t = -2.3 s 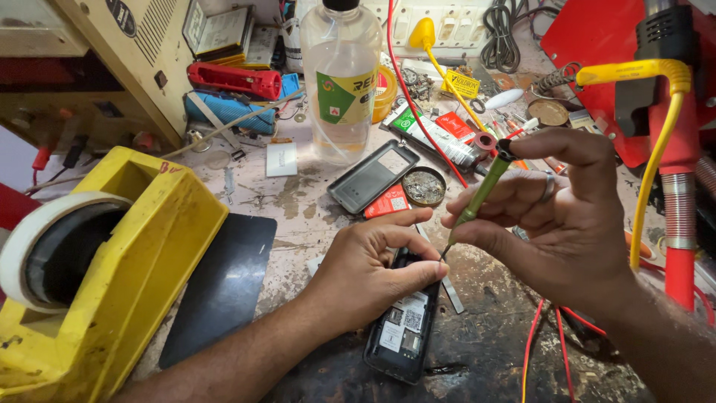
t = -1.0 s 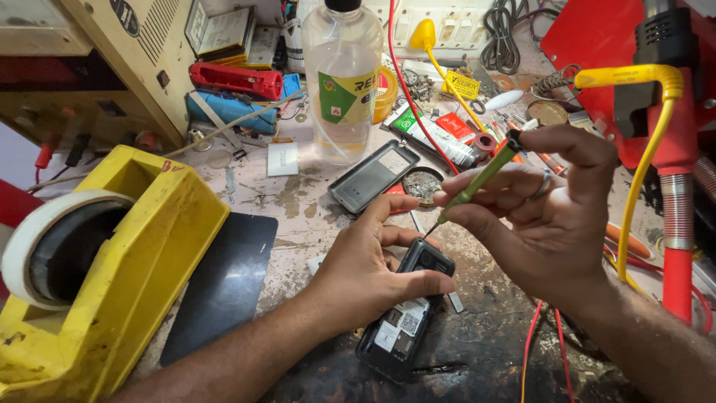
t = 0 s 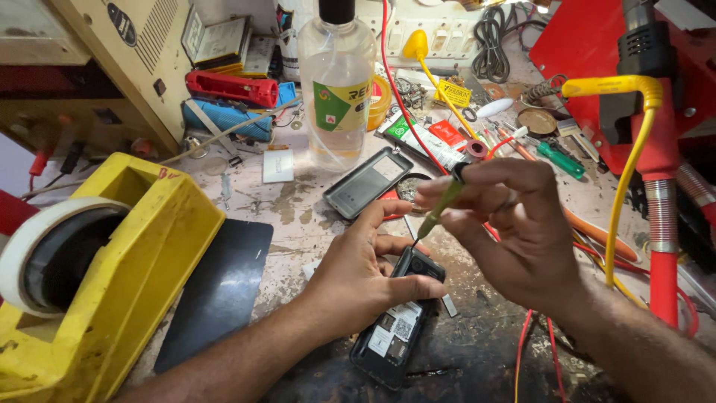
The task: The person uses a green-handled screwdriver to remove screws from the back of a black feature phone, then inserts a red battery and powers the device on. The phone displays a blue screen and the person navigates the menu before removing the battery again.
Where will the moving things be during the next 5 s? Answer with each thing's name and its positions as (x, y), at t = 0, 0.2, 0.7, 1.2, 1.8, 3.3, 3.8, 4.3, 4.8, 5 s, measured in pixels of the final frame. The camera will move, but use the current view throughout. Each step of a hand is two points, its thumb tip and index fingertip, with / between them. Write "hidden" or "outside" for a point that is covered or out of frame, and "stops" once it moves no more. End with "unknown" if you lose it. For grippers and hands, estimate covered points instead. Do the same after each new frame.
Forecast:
green-handled screwdriver: (441, 205) (451, 217) (447, 221) (452, 209) (454, 217) (429, 210) (429, 220) (423, 219) (420, 226) (422, 225)
left hand: (438, 291)/(416, 210) (439, 295)/(415, 215) (445, 291)/(411, 218) (441, 288)/(409, 224) (443, 291)/(408, 227) (435, 280)/(395, 229) (432, 281)/(392, 231) (430, 281)/(394, 231) (429, 281)/(384, 231) (432, 280)/(384, 228)
right hand: (447, 222)/(477, 175) (456, 218)/(492, 178) (469, 225)/(490, 200) (443, 228)/(488, 179) (438, 242)/(489, 199) (420, 237)/(455, 182) (418, 241)/(459, 197) (416, 243)/(447, 192) (411, 244)/(444, 205) (410, 246)/(449, 201)

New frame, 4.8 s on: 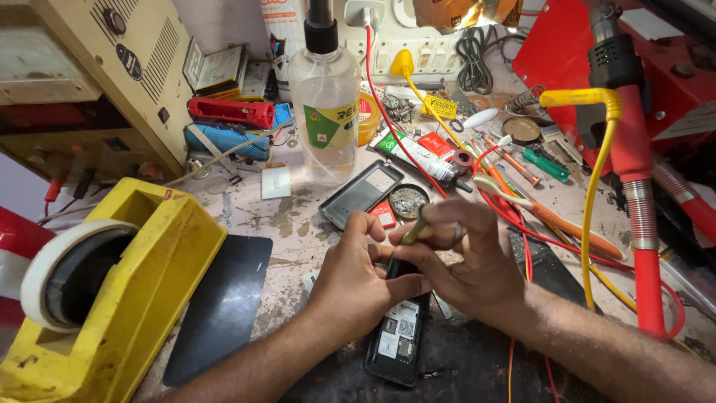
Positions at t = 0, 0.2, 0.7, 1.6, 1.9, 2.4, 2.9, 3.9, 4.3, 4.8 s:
black feature phone: (399, 320) (400, 322) (404, 322) (399, 311) (383, 262) (340, 232) (305, 221) (340, 244) (344, 240) (352, 240)
green-handled screwdriver: (413, 233) (416, 234) (410, 238) (493, 132) (464, 197) (457, 232) (453, 243) (444, 273) stops
red phone battery: (383, 214) (383, 214) (383, 214) (383, 214) (383, 214) (383, 214) (368, 224) (400, 216) (395, 208) (357, 258)
left hand: (426, 286)/(382, 239) (429, 284)/(382, 237) (430, 281)/(383, 235) (424, 276)/(399, 227) (382, 228)/(379, 205) (345, 197)/(333, 187) (292, 174)/(301, 170) (377, 241)/(358, 207) (320, 198)/(350, 199) (317, 201)/(353, 202)
right hand: (407, 251)/(436, 212) (407, 253)/(440, 208) (408, 254)/(441, 210) (470, 158)/(503, 76) (457, 215)/(466, 176) (463, 235)/(466, 225) (366, 248)/(374, 215) (410, 216)/(404, 203) (395, 219)/(391, 177) (361, 265)/(360, 232)

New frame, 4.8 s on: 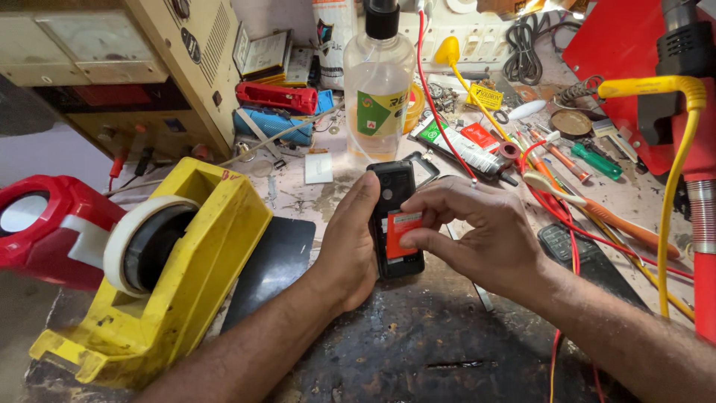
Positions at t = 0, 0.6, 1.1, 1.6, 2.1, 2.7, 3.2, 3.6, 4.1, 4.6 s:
black feature phone: (395, 218) (393, 215) (378, 207) (380, 198) (376, 200) (413, 177) (414, 187) (407, 194) stops
red phone battery: (403, 235) (399, 235) (384, 226) (385, 217) (386, 223) hidden hidden hidden hidden hidden
left hand: (363, 177)/(397, 181) (366, 173)/(398, 179) (341, 168)/(374, 151) (368, 171)/(391, 167) (371, 178)/(386, 172) (403, 208)/(376, 138) (435, 253)/(374, 134) (424, 253)/(371, 138) (423, 252)/(369, 140) (425, 253)/(365, 140)
right hand: (406, 242)/(407, 209) (404, 236)/(402, 206) (390, 284)/(386, 196) (394, 280)/(400, 181) (387, 271)/(393, 190) (424, 230)/(405, 166) (428, 210)/(402, 179) (420, 215)/(397, 185) stops

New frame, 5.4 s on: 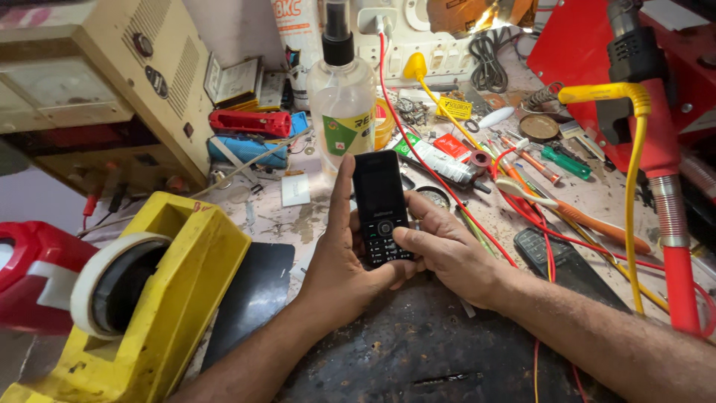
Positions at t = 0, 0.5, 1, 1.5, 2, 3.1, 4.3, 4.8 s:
black feature phone: (383, 210) (384, 210) (384, 211) (382, 211) (383, 210) (384, 211) (347, 177) (351, 183)
left hand: (406, 267)/(340, 159) (406, 267)/(340, 160) (404, 268)/(344, 160) (407, 267)/(341, 160) (407, 268)/(343, 160) (406, 268)/(344, 159) (372, 236)/(303, 133) (373, 252)/(307, 137)
right hand: (394, 232)/(371, 201) (396, 231)/(373, 199) (396, 232)/(374, 201) (395, 233)/(374, 200) (395, 233)/(374, 199) (395, 233)/(372, 200) (407, 245)/(390, 190) (399, 231)/(393, 187)

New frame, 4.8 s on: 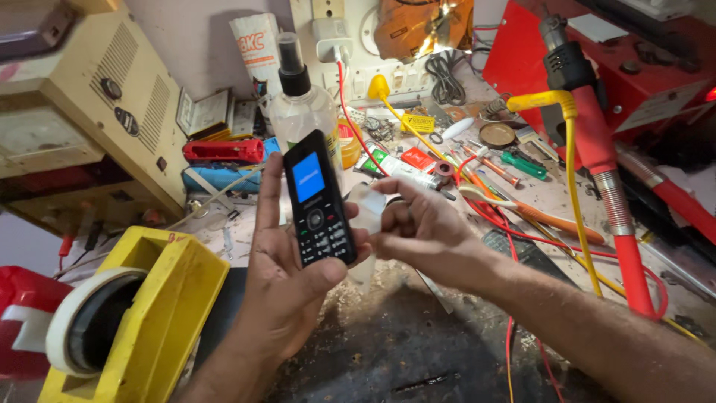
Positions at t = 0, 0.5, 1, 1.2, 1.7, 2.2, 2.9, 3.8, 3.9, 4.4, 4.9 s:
black feature phone: (319, 201) (334, 211) (329, 209) (332, 210) (330, 211) (336, 214) (310, 205) (326, 214) (327, 214) (358, 225) (372, 232)
green-handled screwdriver: (448, 242) (448, 242) (448, 242) (453, 245) (458, 217) (462, 190) hidden (468, 223) stops
thin metal strip: (433, 289) (433, 289) (433, 289) (433, 289) (433, 289) (433, 289) (420, 286) (454, 272) (466, 269) (469, 235) (445, 221)
translucent white plastic wrapper: (366, 218) (473, 164) (510, 169) (526, 171) stops
red charging cable: (375, 160) (375, 160) (375, 160) (438, 230) (461, 195) (433, 217) (437, 202) stops
left hand: (341, 266)/(275, 160) (373, 264)/(283, 172) (371, 254)/(273, 171) (373, 256)/(277, 172) (370, 252)/(288, 173) (377, 257)/(296, 173) (342, 225)/(276, 172) (348, 234)/(299, 184) (348, 235)/(301, 184) (367, 267)/(331, 193) (366, 246)/(360, 199)
right hand: (373, 243)/(365, 201) (495, 168)/(496, 160) (472, 180)/(480, 162) (447, 248)/(447, 234) (464, 207)/(478, 208) (434, 226)/(442, 222) (406, 228)/(421, 207) (464, 269)/(458, 259) (470, 266)/(464, 255) (449, 237)/(455, 225) (435, 193)/(431, 209)

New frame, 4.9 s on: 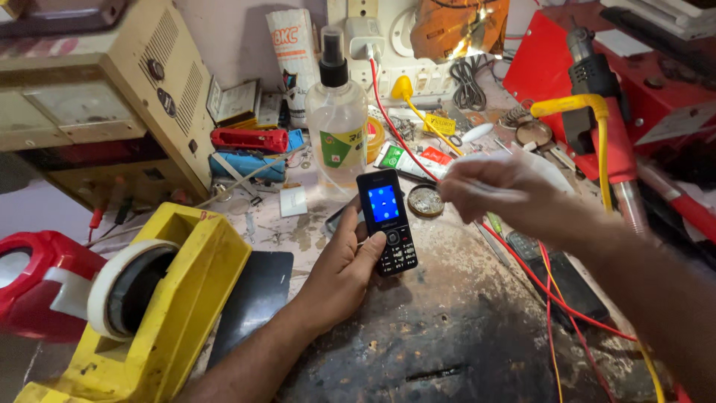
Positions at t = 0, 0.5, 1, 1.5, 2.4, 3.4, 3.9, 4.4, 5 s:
black feature phone: (387, 223) (397, 221) (399, 225) (395, 224) (401, 228) (403, 226) (328, 197) (359, 225) (355, 222)
left hand: (381, 236)/(377, 191) (388, 234)/(390, 201) (389, 231)/(394, 213) (383, 235)/(395, 217) (398, 259)/(399, 215) (389, 239)/(400, 218) (345, 203)/(332, 192) (390, 237)/(369, 218) (384, 234)/(366, 218)
right hand: (454, 187)/(448, 203) (407, 243)/(386, 219) (417, 231)/(392, 217) (414, 233)/(392, 215) (421, 257)/(397, 212) (418, 246)/(397, 215) (439, 205)/(429, 190) (489, 165)/(478, 154) (584, 225)/(587, 210)

